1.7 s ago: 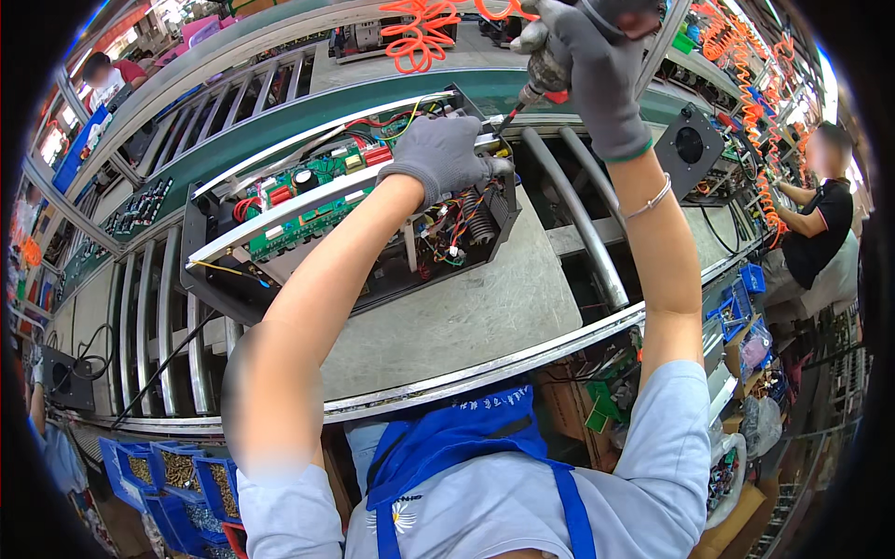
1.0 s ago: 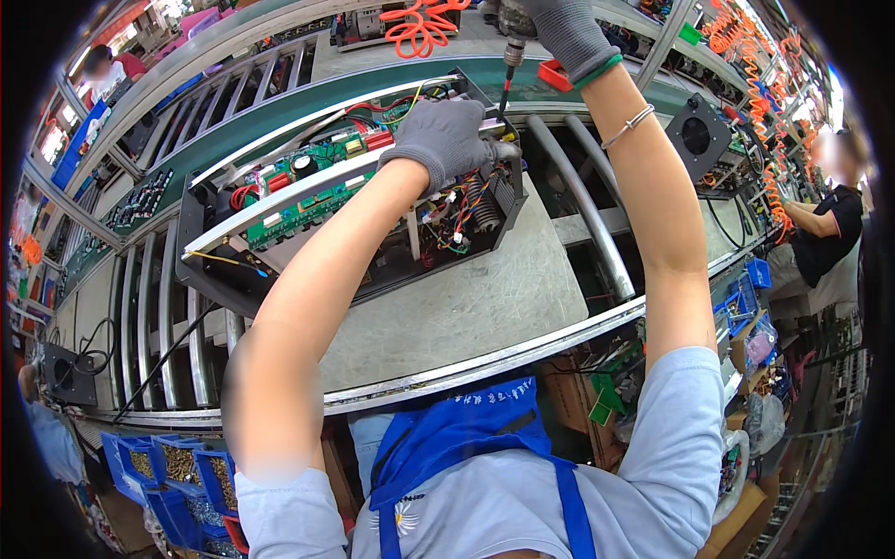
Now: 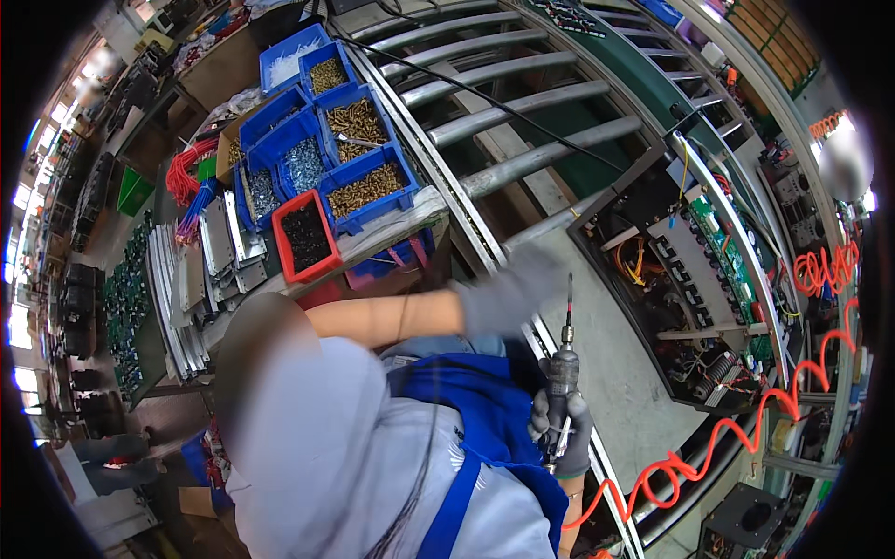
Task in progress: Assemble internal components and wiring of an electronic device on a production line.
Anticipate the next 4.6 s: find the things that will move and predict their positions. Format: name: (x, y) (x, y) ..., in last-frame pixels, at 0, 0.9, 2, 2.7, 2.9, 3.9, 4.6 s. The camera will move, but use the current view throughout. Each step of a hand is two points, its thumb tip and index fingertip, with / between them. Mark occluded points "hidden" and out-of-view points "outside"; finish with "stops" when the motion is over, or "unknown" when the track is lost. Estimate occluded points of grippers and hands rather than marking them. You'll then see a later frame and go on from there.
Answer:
grey pneumatic screwdriver: (561, 384) (688, 448) (701, 449) (704, 441) (703, 437) (700, 437) (671, 377)
orange coiled air hose: (727, 433) (752, 487) (745, 483) (756, 474) (756, 465) (754, 467) (759, 452)
left hand: (532, 297)/(560, 284) (298, 154)/(303, 149) (382, 154)/(413, 157) (784, 304)/(783, 312) (763, 313)/(765, 312) (763, 310)/(765, 315) (750, 161)/(754, 171)
right hand: (585, 402)/(551, 379) (690, 462)/(687, 427) (722, 466)/(711, 401) (720, 464)/(714, 398) (722, 463)/(706, 390) (718, 447)/(705, 397) (685, 390)/(654, 360)

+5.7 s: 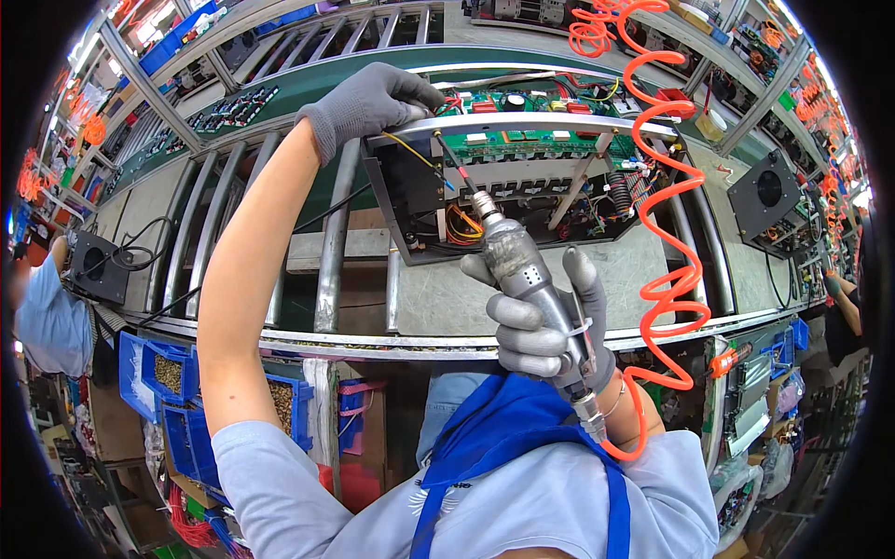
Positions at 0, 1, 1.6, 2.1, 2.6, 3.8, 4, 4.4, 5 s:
grey pneumatic screwdriver: (526, 279) (482, 297) (622, 322) (692, 368) (695, 350) hidden hidden hidden hidden
orange coiled air hose: (668, 210) (535, 220) (690, 378) (765, 281) (715, 161) (660, 83) stops
open welding machine chassis with metal rails: (510, 161) (510, 161) (510, 161) (501, 174) (521, 169) (519, 156) (435, 161) (296, 185) (208, 205)
grey pallet board: (517, 273) (517, 273) (517, 273) (517, 273) (517, 273) (499, 273) (452, 268) (362, 273) (284, 257)
black power cable: (315, 219) (315, 219) (315, 219) (315, 219) (315, 219) (244, 92) (389, 30) (183, 163) (182, 208)
left hand: (419, 117)/(438, 104) (406, 126)/(432, 117) (439, 147)/(345, 108) (395, 181)/(357, 162) (443, 186)/(395, 155) (177, 126)/(174, 137) (112, 148)/(107, 163) (104, 197)/(114, 195) (194, 239)/(178, 213)
right hand: (571, 248)/(467, 265) (519, 267)/(433, 267) (674, 301)/(596, 292) (702, 352)/(699, 357) (705, 346)/(697, 339) (651, 158)/(639, 150) (572, 154)/(586, 137) (398, 198)/(432, 126) (325, 304)/(301, 250)

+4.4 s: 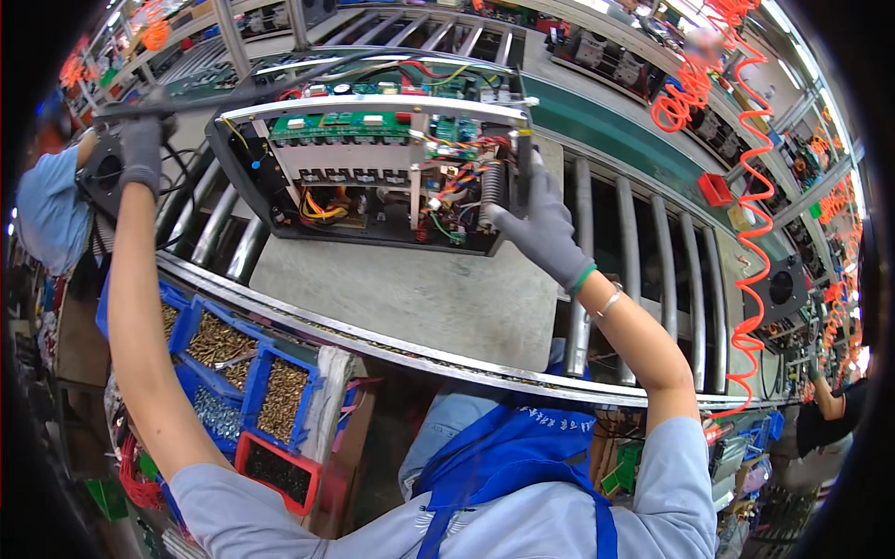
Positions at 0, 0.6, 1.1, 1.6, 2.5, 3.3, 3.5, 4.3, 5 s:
open welding machine chassis with metal rails: (371, 161) (255, 150) (258, 135) (275, 142) (305, 129) stops
open welding machine chassis without rails: (786, 300) (786, 300) (786, 300) (786, 300) (775, 292) (763, 287) (764, 284) (723, 256) (651, 215)
grey pallet board: (406, 273) (318, 231) (326, 210) (293, 187) (323, 187) stops
grey pallet board: (763, 350) (763, 350) (763, 350) (763, 350) (735, 318) (723, 318) (720, 315) (647, 312) (588, 308)
black power cable: (245, 95) (231, 141) hidden hidden hidden hidden hidden hidden hidden
black power cable: hidden hidden hidden hidden (806, 300) (806, 300) (807, 296) (780, 274) (715, 221)
left hand: (151, 97)/(162, 99) (237, 179)/(228, 145) (293, 136)/(301, 105) (235, 156)/(240, 113) (540, 374)/(522, 336) (534, 373)/(519, 342) (539, 370)/(524, 343) (492, 189)/(482, 177) (552, 207)/(538, 187)
right hand: (488, 212)/(537, 154) (380, 297)/(370, 232) (546, 340)/(550, 299) (744, 379)/(755, 360) (787, 281)/(789, 304) (772, 288)/(778, 296) (757, 282)/(767, 287) (744, 304)/(738, 296) (714, 362)/(709, 370)

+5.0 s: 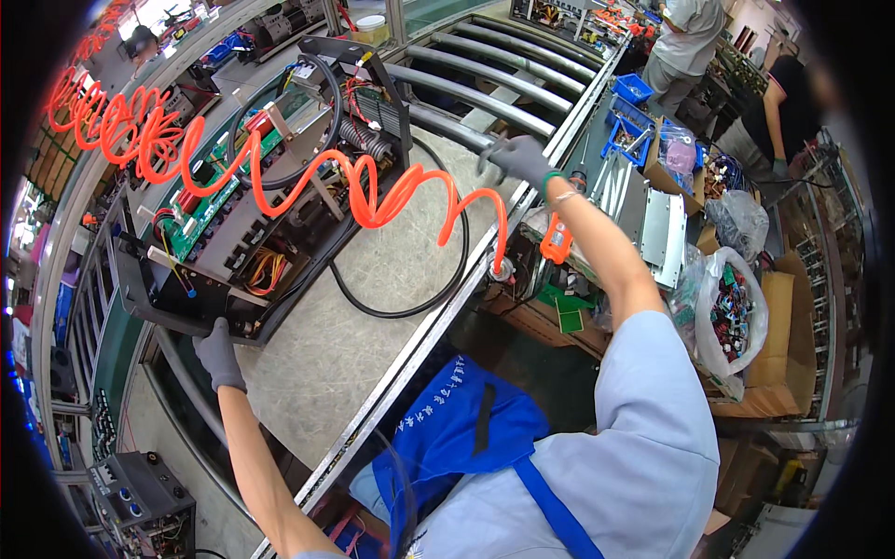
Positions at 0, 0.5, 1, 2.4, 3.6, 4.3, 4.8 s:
open welding machine chassis without rails: (266, 196) (281, 190) (272, 192) (212, 291) (215, 292) (226, 312) (226, 312)
grey pallet board: (350, 293) (352, 288) (353, 302) (315, 352) (320, 360) (323, 369) (323, 369)
black power cable: (284, 123) (296, 117) (272, 143) (216, 252) (133, 238) hidden hidden
left hand: (221, 318)/(205, 316) (228, 313)/(222, 312) (226, 312)/(209, 296) (195, 414)/(138, 422) (62, 222)/(60, 224) (358, 280)/(327, 262) (352, 257)/(333, 244)
right hand: (494, 156)/(505, 162) (606, 102)/(607, 91) (384, 116)/(397, 61) (268, 184)/(298, 163) (261, 186)/(294, 162) (381, 274)/(370, 250) (387, 274)/(375, 257)

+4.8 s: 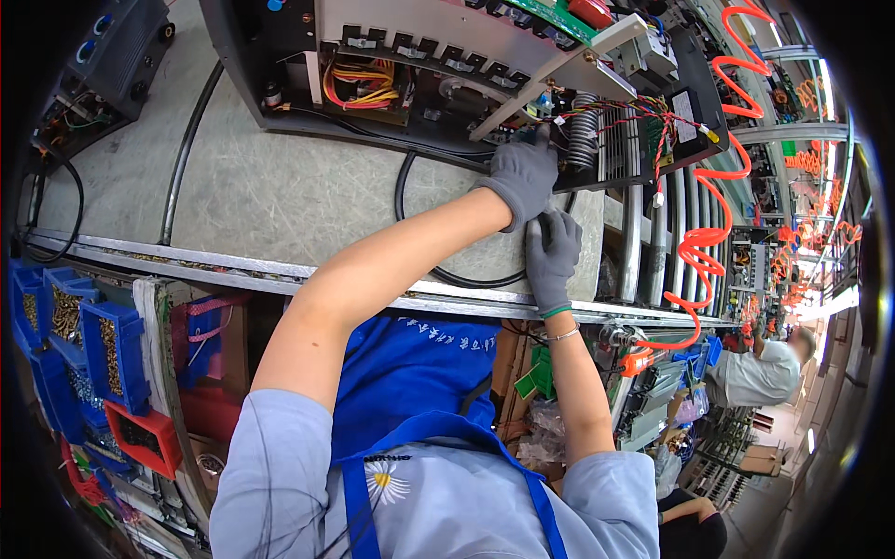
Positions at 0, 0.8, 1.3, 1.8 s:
left hand: (541, 182)/(543, 155) (537, 243)/(540, 225) (530, 311)/(554, 283) (542, 180)/(550, 149)
right hand: (536, 225)/(548, 206) (535, 222)/(545, 202) (598, 246)/(583, 232) (568, 227)/(572, 215)

